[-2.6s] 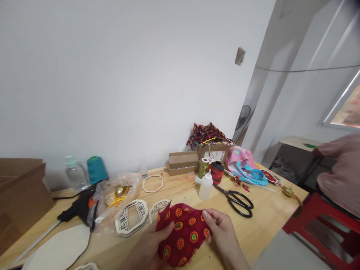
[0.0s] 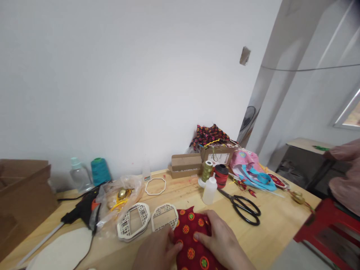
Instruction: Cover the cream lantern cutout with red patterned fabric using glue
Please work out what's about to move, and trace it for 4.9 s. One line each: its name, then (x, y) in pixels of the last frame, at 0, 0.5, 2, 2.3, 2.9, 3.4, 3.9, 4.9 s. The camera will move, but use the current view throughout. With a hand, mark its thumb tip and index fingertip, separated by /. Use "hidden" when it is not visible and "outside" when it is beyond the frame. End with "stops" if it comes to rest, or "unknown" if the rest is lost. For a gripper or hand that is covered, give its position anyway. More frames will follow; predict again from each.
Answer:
red patterned fabric: (194, 241) (176, 219) (164, 227) (164, 221) (162, 225) (168, 222) (167, 222) (164, 211)
left hand: (179, 242)/(175, 245) (168, 209)/(162, 202) unknown
right hand: (200, 233)/(199, 218) (180, 210)/(186, 195) (176, 222)/(171, 218) (177, 206)/(175, 206) (177, 205)/(176, 208) (186, 188)/(182, 204) (177, 204)/(174, 206) (183, 196)/(180, 194)

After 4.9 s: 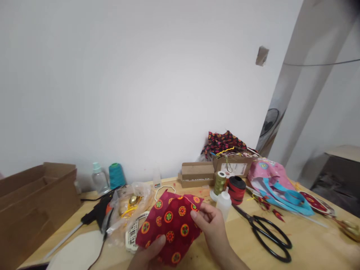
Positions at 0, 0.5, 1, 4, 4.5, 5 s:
red patterned fabric: (170, 226) (167, 231) (166, 232) hidden hidden (181, 251)
black scissors: (263, 231) (263, 231) (263, 231) hidden hidden (226, 260)
left hand: (169, 234)/(172, 214) (169, 229)/(172, 216) (175, 225)/(171, 218) unknown
right hand: (190, 211)/(187, 208) (184, 221)/(181, 218) (191, 208)/(188, 221) unknown

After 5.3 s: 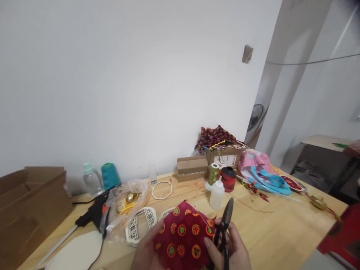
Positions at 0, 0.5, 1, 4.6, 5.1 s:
red patterned fabric: (184, 236) (191, 254) (190, 240) (196, 247) (197, 253)
black scissors: (224, 233) (219, 248) (221, 238) (231, 242) (224, 241)
left hand: (167, 220)/(184, 219) (191, 262)/(200, 249) (186, 233)/(184, 221) (190, 250)/(191, 233) (191, 252)/(196, 237)
right hand: (206, 235)/(215, 223) (206, 260)/(205, 237) (208, 242)/(216, 227) outside/(222, 248) (215, 265)/(227, 247)

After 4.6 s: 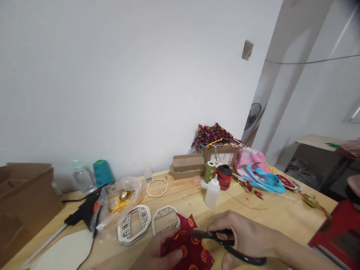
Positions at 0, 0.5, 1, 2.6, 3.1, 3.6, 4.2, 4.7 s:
red patterned fabric: (189, 246) (189, 253) (187, 248) (196, 255) (196, 259) hidden hidden (196, 223)
cream lantern cutout: hidden hidden hidden hidden hidden (209, 223) (190, 239) (189, 241)
black scissors: (224, 242) (217, 241) (223, 222) (233, 220) stops
left hand: (182, 250)/(185, 232) (184, 253)/(189, 237) (181, 244)/(182, 227) (173, 254)/(173, 244) outside unknown
right hand: outside/(216, 247) (207, 265)/(220, 246) (220, 231)/(216, 221) outside/(203, 229) outside/(195, 238) (222, 238)/(211, 212) (209, 222)/(180, 219) (205, 224)/(176, 225)

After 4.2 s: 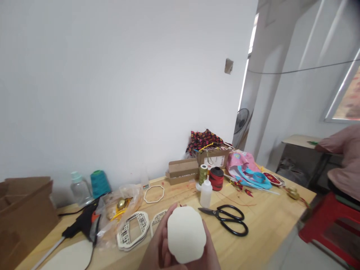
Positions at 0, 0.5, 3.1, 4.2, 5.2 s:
cream lantern cutout: (186, 234) (186, 236) (158, 216) (166, 204) (171, 218)
white glue bottle: (206, 193) (206, 193) (193, 171) (201, 173) (189, 190)
left hand: (184, 267)/(167, 207) outside/(176, 210) (151, 217)/(162, 205) (171, 209)/(157, 194) (165, 203)/(167, 194)
right hand: (203, 218)/(177, 218) (200, 220)/(174, 223) (197, 173)/(185, 176) (210, 168)/(206, 167) (194, 185)/(189, 184)

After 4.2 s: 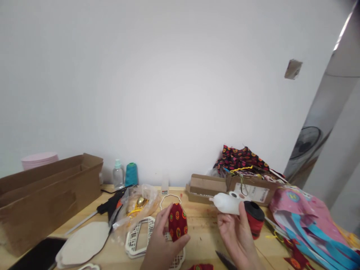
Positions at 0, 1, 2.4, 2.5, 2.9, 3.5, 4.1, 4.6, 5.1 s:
cream lantern cutout: (178, 223) (179, 246) (189, 242) (190, 243) (186, 238) (181, 237) (178, 239) stops
white glue bottle: (228, 203) (208, 220) (229, 211) (233, 211) (210, 182) (198, 184) (189, 187) (191, 187) (192, 187)
left hand: (182, 233)/(172, 206) (176, 222)/(181, 211) (183, 236)/(187, 223) (184, 236)/(189, 225) (177, 235)/(184, 217) (168, 230)/(180, 222) (166, 232)/(179, 222) stops
right hand: (242, 201)/(236, 198) (215, 216)/(208, 212) (229, 213)/(230, 197) (232, 211)/(232, 198) (206, 180)/(211, 170) (189, 189)/(193, 175) (181, 191)/(186, 178) (184, 189)/(187, 180) (186, 189)/(188, 180)

